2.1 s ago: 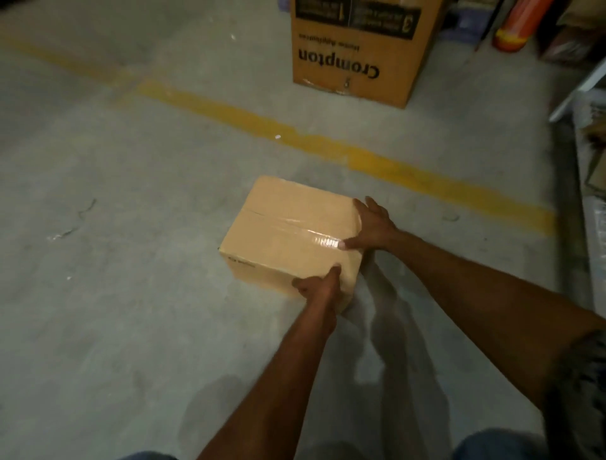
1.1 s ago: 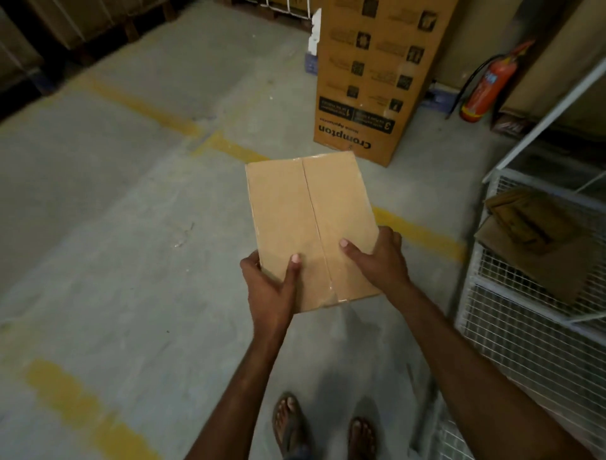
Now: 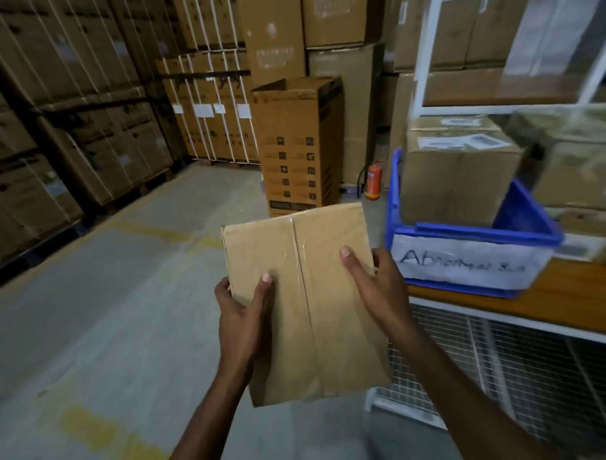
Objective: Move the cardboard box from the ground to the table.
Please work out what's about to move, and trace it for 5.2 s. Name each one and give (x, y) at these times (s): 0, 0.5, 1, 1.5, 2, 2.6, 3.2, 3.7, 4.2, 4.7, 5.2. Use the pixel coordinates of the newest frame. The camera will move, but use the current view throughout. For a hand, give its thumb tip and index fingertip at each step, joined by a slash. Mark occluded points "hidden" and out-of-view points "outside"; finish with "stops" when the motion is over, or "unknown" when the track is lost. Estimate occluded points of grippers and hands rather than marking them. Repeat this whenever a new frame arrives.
taped brown PICO cardboard box: (306, 304) (565, 401) outside outside outside outside outside outside outside outside outside
left hand: (272, 279)/(245, 273) (520, 310)/(451, 293) outside outside outside outside/(605, 233) outside outside outside outside outside
right hand: (350, 251)/(362, 258) outside outside outside outside outside outside outside outside outside outside

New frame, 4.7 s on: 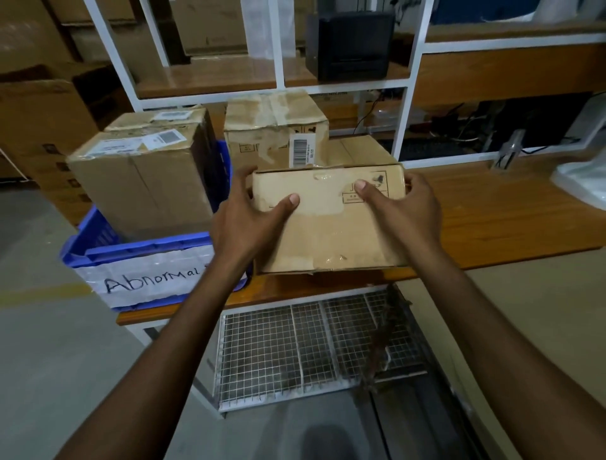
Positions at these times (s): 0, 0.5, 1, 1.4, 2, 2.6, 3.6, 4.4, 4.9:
taped brown PICO cardboard box: (329, 219) (334, 202) (337, 203) (334, 203) (330, 225) (330, 216) (336, 239) (352, 224) (350, 207)
left hand: (299, 194)/(257, 165) (319, 211)/(262, 170) (324, 208)/(277, 159) (319, 194)/(278, 153) (307, 182)/(257, 149) (309, 218)/(266, 190) (318, 256)/(274, 211) (308, 180)/(269, 173) (337, 214)/(292, 158)
right hand: (361, 182)/(390, 173) (359, 198)/(388, 167) (365, 196)/(386, 165) (363, 183)/(383, 143) (349, 177)/(386, 143) (351, 211)/(383, 190) (363, 244)/(390, 206) (381, 179)/(409, 162) (375, 211)/(405, 147)

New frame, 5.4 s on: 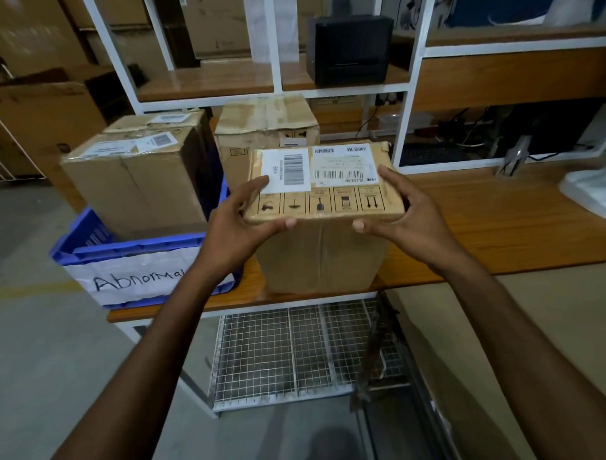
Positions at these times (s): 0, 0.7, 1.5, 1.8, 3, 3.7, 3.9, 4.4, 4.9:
taped brown PICO cardboard box: (322, 216) (316, 243) (314, 225) (318, 247) (318, 188) (317, 237) (327, 221) (340, 226) (323, 225)
left hand: (295, 219)/(265, 175) (290, 218)/(243, 185) (291, 253)/(251, 210) (298, 276)/(261, 222) (298, 276)/(271, 180) (294, 301)/(247, 222) (302, 289)/(256, 211) (292, 186)/(272, 151) (309, 212)/(297, 189)
right hand: (357, 228)/(378, 167) (340, 223)/(387, 178) (336, 240)/(374, 208) (336, 270)/(370, 229) (341, 269)/(391, 172) (368, 252)/(365, 223) (350, 258)/(349, 223) (320, 255)/(348, 205) (341, 206)/(355, 182)

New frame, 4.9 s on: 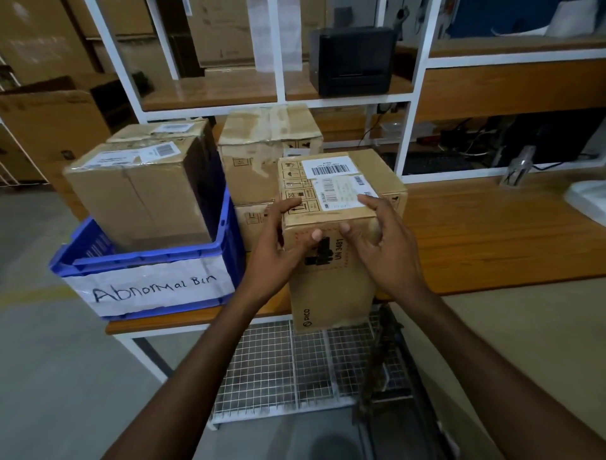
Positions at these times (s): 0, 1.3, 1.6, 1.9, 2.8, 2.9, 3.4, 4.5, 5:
taped brown PICO cardboard box: (329, 241) (334, 239) (330, 241) (321, 224) (345, 279) (346, 276) (344, 262) (339, 250) (339, 250)
left hand: (316, 227)/(304, 203) (322, 246)/(288, 213) (322, 312)/(291, 245) (315, 297)/(283, 240) (316, 273)/(289, 226) (314, 267)/(292, 232) (327, 260)/(286, 208) (317, 254)/(281, 199) (319, 223)/(295, 201)
right hand: (348, 222)/(362, 197) (345, 247)/(366, 225) (334, 280)/(372, 236) (338, 294)/(363, 233) (365, 253)/(383, 208) (365, 256)/(383, 204) (360, 268)/(383, 205) (359, 239)/(388, 193) (354, 225)/(376, 191)

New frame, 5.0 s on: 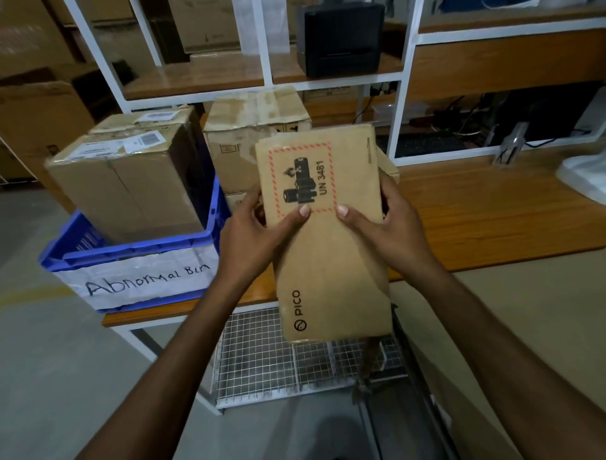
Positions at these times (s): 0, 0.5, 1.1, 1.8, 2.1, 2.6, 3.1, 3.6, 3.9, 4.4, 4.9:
taped brown PICO cardboard box: (327, 232) (334, 216) (336, 218) (351, 232) (367, 238) (361, 220) (418, 188) (390, 142) (372, 127) (356, 123) (358, 123)
left hand: (305, 205)/(281, 184) (321, 222)/(296, 189) (327, 337)/(299, 240) (300, 257)/(319, 271) (319, 255)/(306, 260) (338, 274)/(305, 215) (384, 246)/(364, 193) (369, 173)/(362, 128) (348, 142)/(332, 120) (334, 137)/(319, 112) (327, 147)/(317, 108)
right hand: (341, 206)/(363, 171) (340, 232)/(368, 184) (364, 314)/(386, 221) (345, 326)/(369, 235) (379, 316)/(417, 230) (410, 279)/(416, 215) (469, 222)/(475, 169) (419, 169)/(426, 130) (400, 143)/(404, 106) (382, 137)/(385, 100) (382, 135)/(389, 102)

